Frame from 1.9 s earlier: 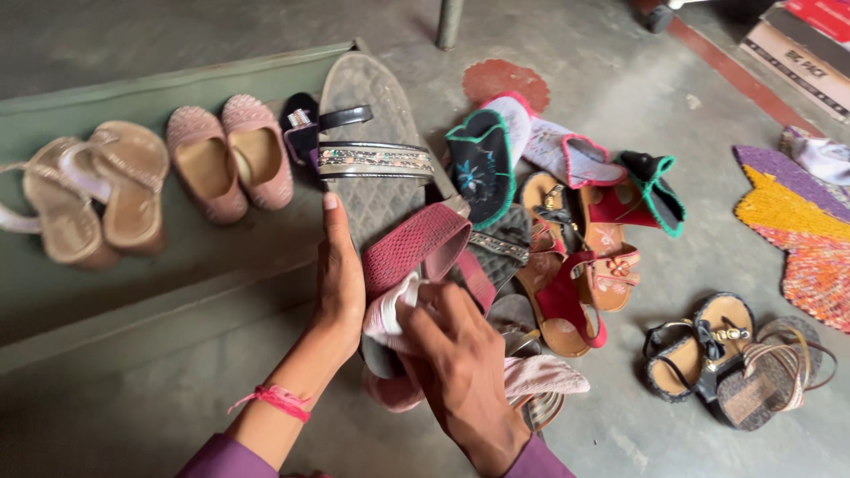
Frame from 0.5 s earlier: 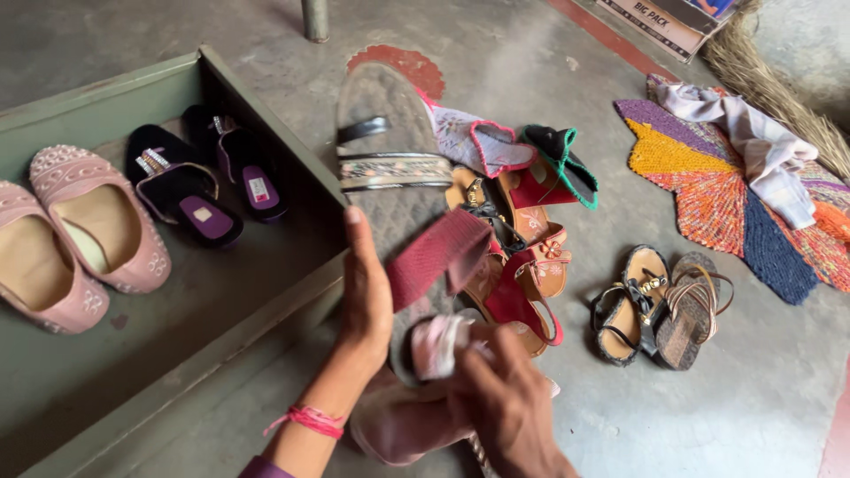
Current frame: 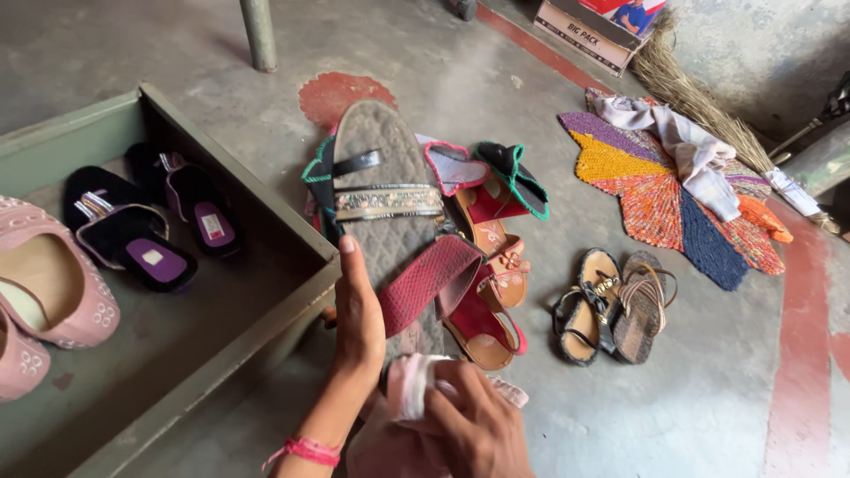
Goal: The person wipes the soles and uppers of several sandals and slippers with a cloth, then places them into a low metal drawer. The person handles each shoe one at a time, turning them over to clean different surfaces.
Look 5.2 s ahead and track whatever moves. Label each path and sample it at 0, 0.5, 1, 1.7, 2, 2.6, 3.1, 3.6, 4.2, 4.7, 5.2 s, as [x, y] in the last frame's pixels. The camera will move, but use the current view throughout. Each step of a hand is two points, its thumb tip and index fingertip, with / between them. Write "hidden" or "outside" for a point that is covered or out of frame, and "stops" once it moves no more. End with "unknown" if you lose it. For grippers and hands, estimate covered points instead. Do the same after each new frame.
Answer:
grey sandal with maroon strap: [396, 252] [410, 301] [423, 327] [423, 319] [403, 298] [392, 277] [387, 268] [356, 258] [366, 264] stops
pale pink wiping cloth: [412, 392] [464, 345] [447, 342] [460, 378] [429, 353] [442, 339] [459, 335] [442, 359] [439, 348] [445, 364] [457, 387]
left hand: [349, 244]/[364, 233] [369, 282]/[382, 282] [393, 326]/[410, 329] [391, 318]/[402, 314] [356, 293]/[376, 288] [347, 280]/[366, 288] [340, 267]/[339, 269] [310, 260]/[307, 258] [320, 264]/[315, 260] [325, 257]/[324, 257] [346, 251]/[363, 263]
right hand: [418, 416]/[424, 387] [476, 352]/[480, 316] [441, 338]/[447, 322] [459, 333]/[454, 311] [426, 377]/[424, 347] [435, 369]/[437, 330] [457, 362]/[453, 337] [446, 398]/[424, 369] [441, 386]/[445, 357] [444, 389]/[454, 358] [457, 391]/[465, 362]

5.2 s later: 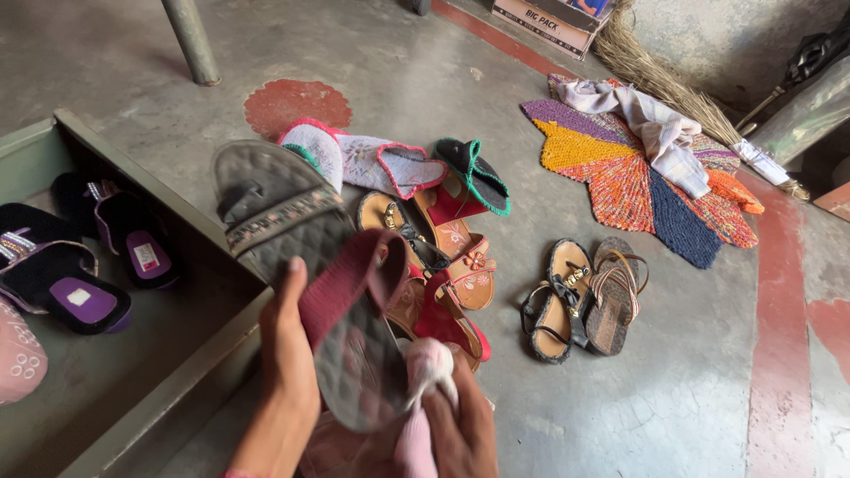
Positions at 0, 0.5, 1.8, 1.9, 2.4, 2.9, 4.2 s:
grey sandal with maroon strap: [323, 281] [342, 299] [389, 340] [385, 333] [351, 300] [348, 298] [379, 343]
pale pink wiping cloth: [425, 392] [404, 385] [454, 281] [449, 287] [409, 374] [421, 331] [416, 307]
left hand: [293, 266]/[319, 275] [312, 282]/[357, 288] [370, 316]/[376, 298] [362, 305]/[357, 289] [339, 285]/[340, 264] [329, 283]/[282, 253] [336, 311]/[362, 289]
right hand: [425, 396]/[432, 366] [412, 377]/[403, 354] [441, 278]/[441, 250] [441, 290]/[442, 260] [409, 342]/[412, 313] [443, 336]/[440, 291] [425, 290]/[429, 269]

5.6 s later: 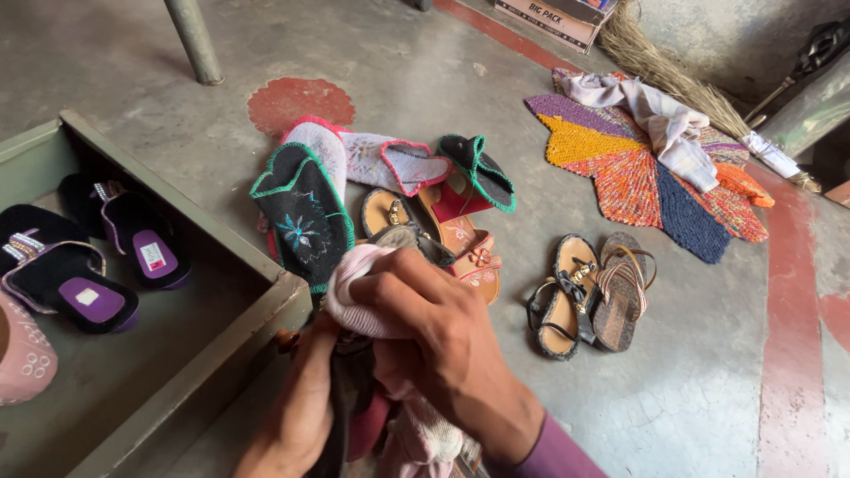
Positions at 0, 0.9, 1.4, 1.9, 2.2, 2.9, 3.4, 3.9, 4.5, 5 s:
grey sandal with maroon strap: [359, 378] [373, 367] [375, 356] [377, 362] [378, 370] [364, 363] [364, 375] [366, 358] [345, 338] [345, 305]
pale pink wiping cloth: [372, 308] [387, 255] [398, 246] [410, 232] [392, 234] [363, 287] [406, 358] [415, 306] [361, 324] [355, 340]
left hand: [331, 310]/[372, 298] [329, 289]/[380, 282] [316, 287]/[376, 275] [331, 296]/[384, 280] [349, 294]/[387, 323] [318, 298]/[377, 291] [334, 298]/[376, 300] [305, 296]/[352, 279] [282, 293]/[349, 286] [280, 283]/[358, 284]
right hand: [385, 342]/[361, 294] [402, 286]/[381, 240] [419, 277]/[399, 237] [414, 276]/[401, 237] [402, 284]/[387, 232] [376, 333]/[374, 294] [385, 311]/[370, 292] [413, 309]/[405, 261] [369, 355]/[362, 323] [343, 385]/[347, 345]

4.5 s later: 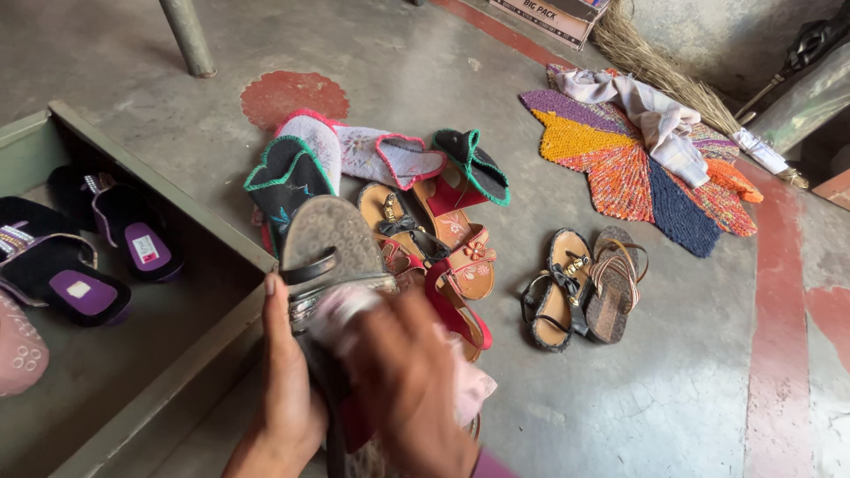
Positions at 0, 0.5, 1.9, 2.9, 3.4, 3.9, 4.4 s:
grey sandal with maroon strap: [332, 332] [332, 299] [323, 311] [320, 327] [286, 308] [312, 279] [308, 272]
pale pink wiping cloth: [348, 316] [342, 332] [305, 344] [362, 322] [337, 397] [331, 370] [385, 289]
left hand: [268, 288]/[336, 281] [266, 277]/[345, 279] [238, 272]/[325, 269] [225, 266]/[307, 244] [139, 272]/[253, 237] [288, 285]/[326, 278] [299, 290]/[316, 258]
right hand: [356, 346]/[349, 315] [330, 377]/[334, 337] [319, 382]/[306, 350] [363, 369]/[352, 328] [336, 458]/[337, 408] [334, 429]/[339, 359] [383, 343]/[382, 305]

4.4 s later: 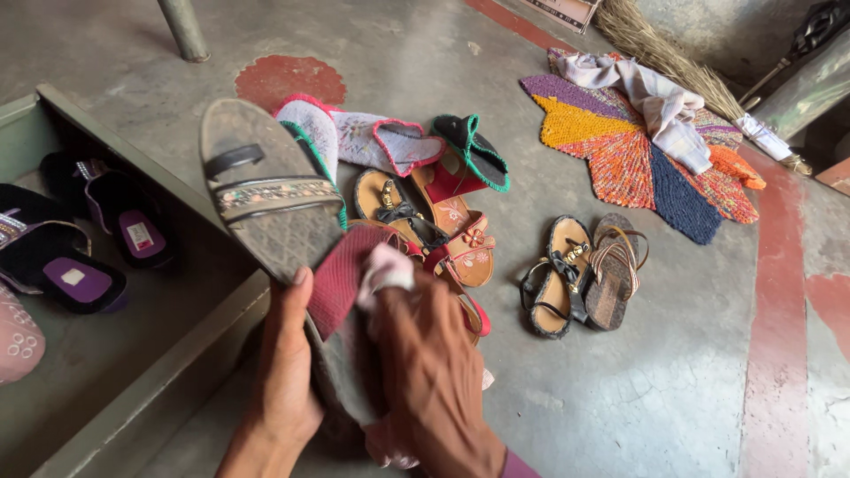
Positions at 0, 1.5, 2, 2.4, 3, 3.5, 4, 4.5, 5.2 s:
grey sandal with maroon strap: [308, 259] [307, 258] [295, 248] [285, 252] [333, 275] [344, 290] [324, 297] [360, 323] [296, 286]
pale pink wiping cloth: [385, 276] [355, 301] [371, 292] [352, 364] [380, 334] [382, 278] [348, 275] [406, 329] [344, 265]
left hand: [299, 277]/[316, 245] [270, 265]/[329, 261] [254, 250]/[328, 242] [244, 253]/[306, 255] [292, 260]/[323, 252] [330, 287]/[361, 282] [288, 282]/[333, 274] [357, 328]/[361, 302] [227, 256]/[294, 231]
right hand: [383, 330]/[382, 292] [350, 346]/[327, 309] [379, 353]/[361, 318] [370, 407]/[355, 377] [395, 370]/[388, 354] [392, 286]/[396, 260] [360, 316]/[352, 287] [408, 192]/[401, 156] [383, 316]/[354, 264]

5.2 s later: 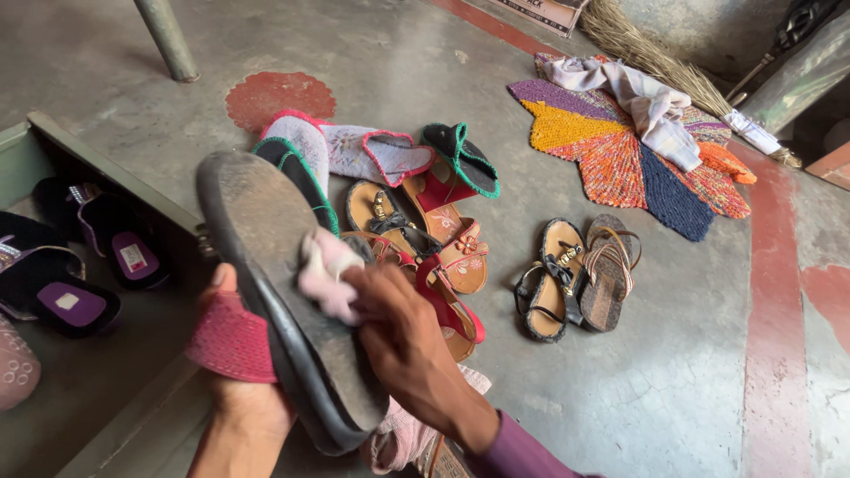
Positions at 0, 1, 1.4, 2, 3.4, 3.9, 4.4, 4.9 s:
grey sandal with maroon strap: [286, 299] [234, 281] [249, 248] [253, 254] [318, 265] [281, 257] [285, 270] [282, 271]
pale pink wiping cloth: [332, 276] [356, 336] [401, 326] [371, 356] [351, 284] [313, 357] [313, 393] [347, 327]
left hand: [214, 272]/[283, 243] [252, 252]/[242, 264] [215, 263]/[298, 232] [244, 261]/[307, 238] [306, 292]/[286, 249] [258, 276]/[307, 264] [263, 281]/[323, 279] [254, 296]/[348, 283]
right hand: [374, 327]/[342, 275] [347, 378]/[353, 339] [378, 339]/[378, 294] [363, 403]/[376, 355] [363, 326]/[350, 277] [347, 388]/[322, 358] [326, 403]/[313, 380] [359, 338]/[355, 311]

